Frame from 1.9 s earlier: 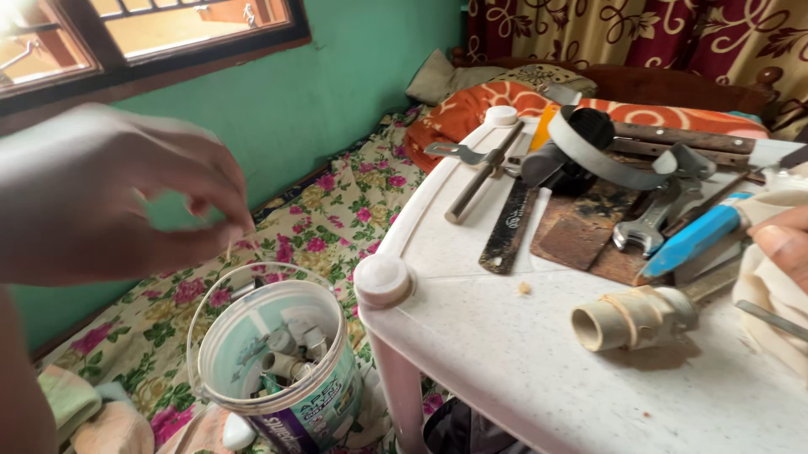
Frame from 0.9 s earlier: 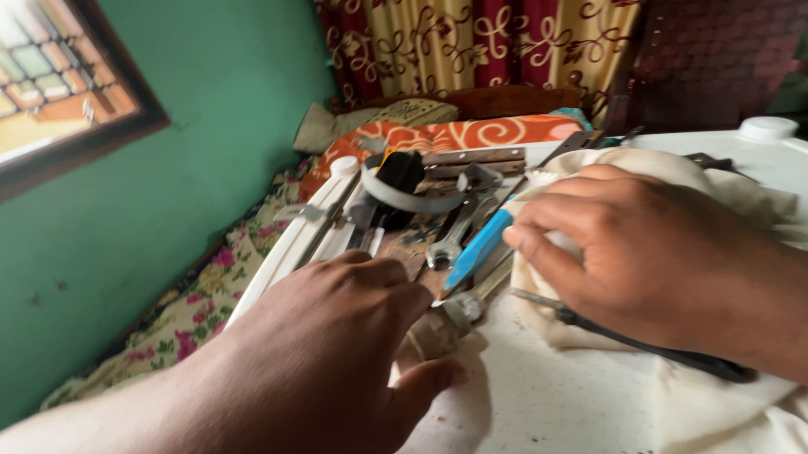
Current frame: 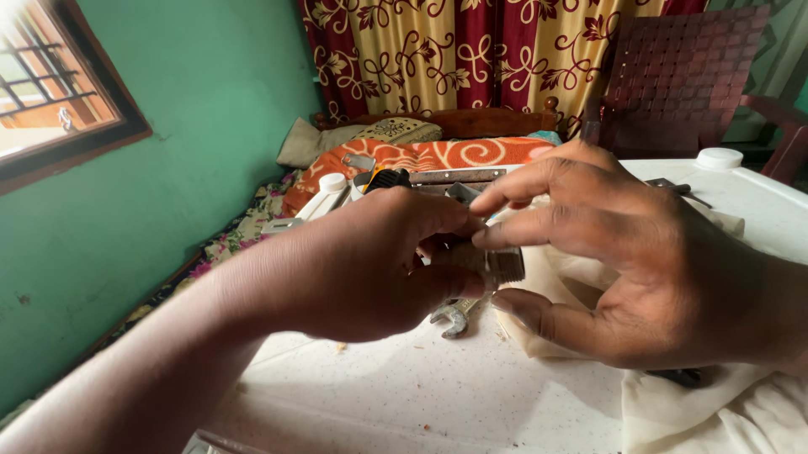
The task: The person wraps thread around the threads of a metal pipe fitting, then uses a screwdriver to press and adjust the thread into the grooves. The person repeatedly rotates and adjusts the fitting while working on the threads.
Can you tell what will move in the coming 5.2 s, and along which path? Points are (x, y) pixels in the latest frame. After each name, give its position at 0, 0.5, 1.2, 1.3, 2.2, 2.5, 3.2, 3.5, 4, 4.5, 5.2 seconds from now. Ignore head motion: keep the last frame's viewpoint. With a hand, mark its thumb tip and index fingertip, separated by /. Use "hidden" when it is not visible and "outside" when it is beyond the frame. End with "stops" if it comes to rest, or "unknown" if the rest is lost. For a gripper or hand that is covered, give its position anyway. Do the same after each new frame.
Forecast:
threaded pipe fitting: (490, 264) (467, 271) (466, 272) (468, 273) (480, 294) (478, 270) (462, 259) (473, 265) (491, 282) (508, 275) (472, 317)
thin white thread: hidden hidden hidden hidden (514, 254) (518, 228) (510, 194) (519, 188) (540, 189) (534, 197) (503, 205)
left hand: (486, 289)/(492, 268) (479, 305)/(466, 283) (489, 302)/(466, 290) (490, 301)/(464, 295) (477, 328)/(480, 287) (471, 311)/(483, 259) (469, 288)/(484, 232) (477, 309)/(492, 241) (492, 332)/(512, 256) (502, 323)/(520, 258) (480, 355)/(486, 315)
right hand: (509, 315)/(488, 245) (504, 297)/(502, 273) (502, 305)/(497, 274) (508, 295)/(504, 270) (529, 233)/(523, 237) (537, 196)/(527, 202) (542, 184)/(529, 184) (558, 169)/(545, 182) (572, 166)/(550, 182) (573, 164)/(550, 186) (545, 187)/(536, 210)

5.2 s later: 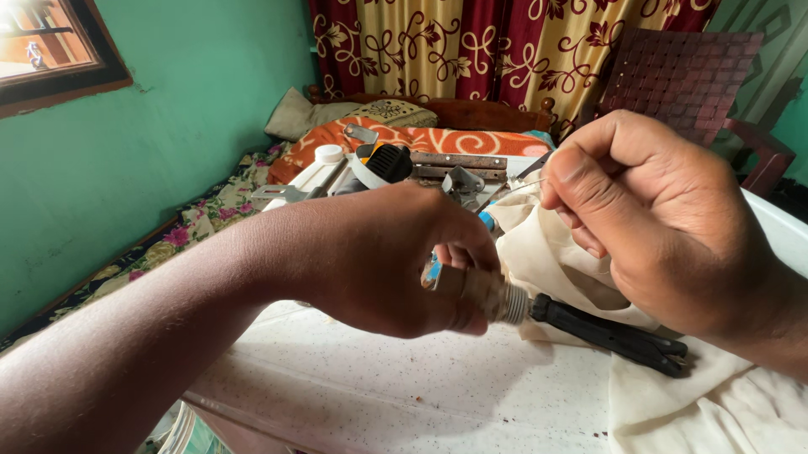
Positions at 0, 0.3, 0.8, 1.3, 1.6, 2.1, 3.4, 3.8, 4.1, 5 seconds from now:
threaded pipe fitting: (482, 294) (467, 306) (486, 287) (480, 297) (475, 319) (484, 327) (484, 327) (484, 327) (484, 327) (528, 299)
thin white thread: (521, 187) (515, 203) (503, 231) (508, 212) (503, 218) (508, 218) hidden hidden hidden hidden
left hand: (487, 331)/(492, 295) (467, 346)/(473, 305) (483, 320)/(500, 282) (481, 334)/(476, 299) (471, 360)/(470, 312) (500, 327)/(468, 293) (115, 357)/(120, 354) (131, 281)/(125, 244) (401, 406)/(353, 326) (518, 328)/(533, 295)
right hand: (569, 171)/(554, 195) (552, 189)/(541, 198) (515, 249)/(510, 243) (530, 210)/(521, 213) (532, 210)/(524, 213) (536, 210)/(532, 212) (538, 205)/(536, 198) (514, 231)/(512, 221) (444, 234)/(439, 237) (607, 248)/(566, 222)

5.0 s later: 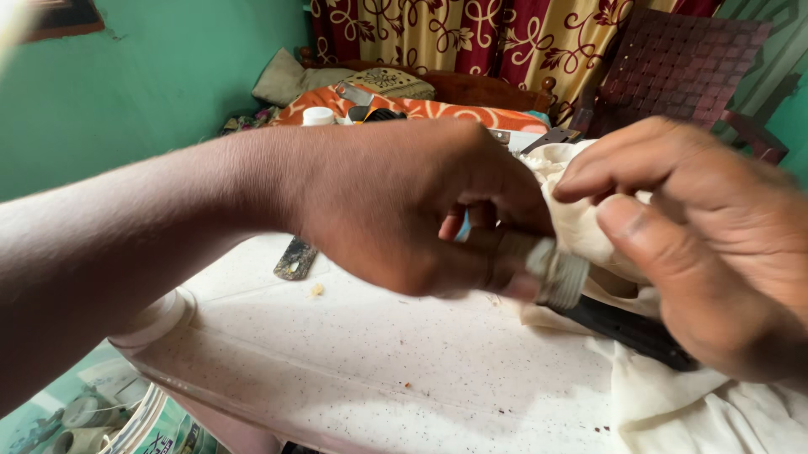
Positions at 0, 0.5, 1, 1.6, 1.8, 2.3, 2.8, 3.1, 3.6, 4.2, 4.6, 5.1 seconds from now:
threaded pipe fitting: (533, 267) (547, 217) (538, 203) (534, 197) (533, 199) (535, 227) (534, 203) (538, 194) (525, 199) (518, 201) (523, 192) (518, 212)
left hand: (526, 294)/(539, 264) (534, 248)/(560, 196) (537, 242)/(547, 184) (537, 241)/(538, 183) (541, 244)/(537, 190) (532, 276)/(525, 221) (529, 249)/(537, 183) (522, 240)/(554, 156) (522, 243)/(546, 165) (524, 241)/(529, 183) (532, 215)/(528, 191) (529, 199)/(528, 195)
right hand: (622, 218)/(580, 189) (596, 255)/(602, 200) (583, 229)/(600, 189) (577, 216)/(595, 196) (583, 211)/(600, 199) (609, 220)/(593, 217) (615, 191)/(639, 190) (656, 192)/(620, 176) (586, 210)/(597, 186) (567, 221)/(587, 195) (572, 203)/(586, 177) (564, 224)/(581, 194)

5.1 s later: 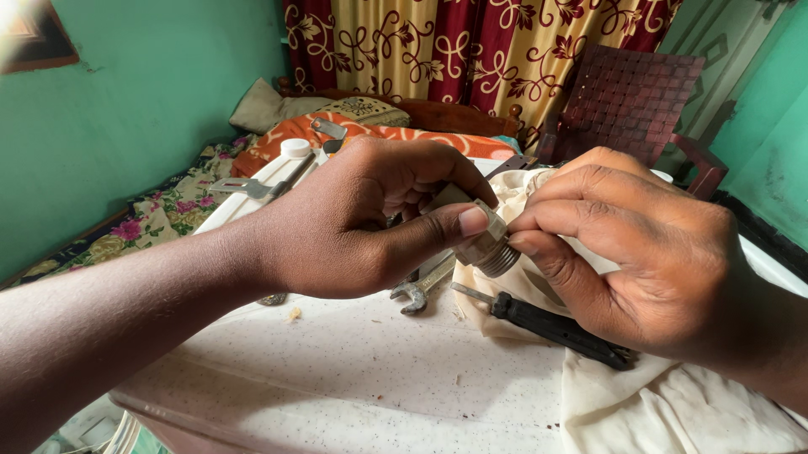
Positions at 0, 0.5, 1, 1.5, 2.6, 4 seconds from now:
threaded pipe fitting: (477, 235) (481, 245) (477, 255) (452, 344) (449, 357) (457, 365)
black-handled screwdriver: (545, 324) (545, 324) (545, 324) (535, 329) (588, 215) (615, 380)
cream cloth: (593, 267) (593, 267) (593, 267) (593, 267) (556, 243) (527, 271)
left hand: (481, 224)/(484, 219) (482, 230)/(492, 230) (468, 257)/(494, 240) (429, 351)/(469, 326) (436, 360)/(458, 336) (441, 372)/(440, 352)
right hand: (515, 244)/(528, 217) (514, 253)/(527, 226) (541, 238)/(523, 222) (513, 345)/(503, 305) (593, 157)/(575, 163) (564, 396)/(545, 353)

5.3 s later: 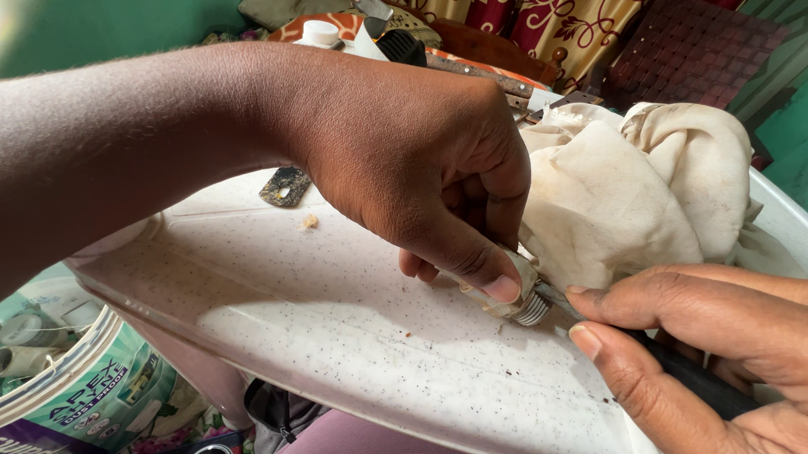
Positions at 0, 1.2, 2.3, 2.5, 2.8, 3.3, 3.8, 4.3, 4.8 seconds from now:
threaded pipe fitting: (518, 290) (512, 288) (497, 282) (497, 279) (501, 279) (499, 279) (498, 268) (507, 274) (509, 279)
black-handled screwdriver: (663, 359) (646, 297) (601, 345) (600, 347) (599, 347) (588, 337) (609, 400) (645, 374) (669, 252)
left hand: (501, 299)/(476, 279) (476, 317)/(456, 271) (485, 326)/(449, 283) (484, 319)/(449, 289) (488, 318)/(455, 293) (482, 327)/(441, 285) (482, 308)/(441, 275) (490, 318)/(461, 274) (493, 324)/(464, 277)
right hand: (581, 334)/(579, 311) (580, 288)/(558, 269) (579, 365)/(561, 297) (590, 366)/(567, 304) (588, 368)/(560, 313) (570, 357)/(546, 307) (568, 344)/(542, 297) (599, 291)/(567, 231) (576, 281)/(619, 65)

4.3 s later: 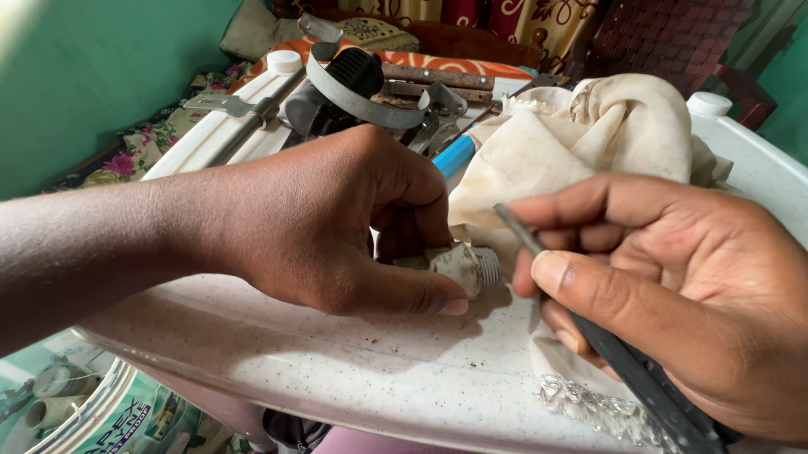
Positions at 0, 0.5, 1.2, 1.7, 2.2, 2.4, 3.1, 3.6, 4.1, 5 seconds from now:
black-handled screwdriver: (609, 347) (594, 229) (581, 260) (571, 246) (546, 240) (544, 245) (589, 219) (557, 235) (565, 204) (572, 211)
left hand: (444, 316)/(421, 276) (446, 321)/(423, 278) (446, 319)/(420, 280) (445, 320)/(420, 280) (446, 319)/(419, 285) (447, 319)/(422, 284) (446, 322)/(421, 283) (448, 324)/(424, 283) (441, 316)/(437, 259) (442, 323)/(454, 261)
right hand: (554, 272)/(523, 217) (522, 268)/(513, 59) (493, 275)/(508, 111) (491, 275)/(456, 107) (485, 280)/(479, 167) (483, 278)/(492, 178) (525, 281)/(475, 122) (507, 257)/(505, 166) (514, 247)/(530, 171) (506, 252)/(495, 215)

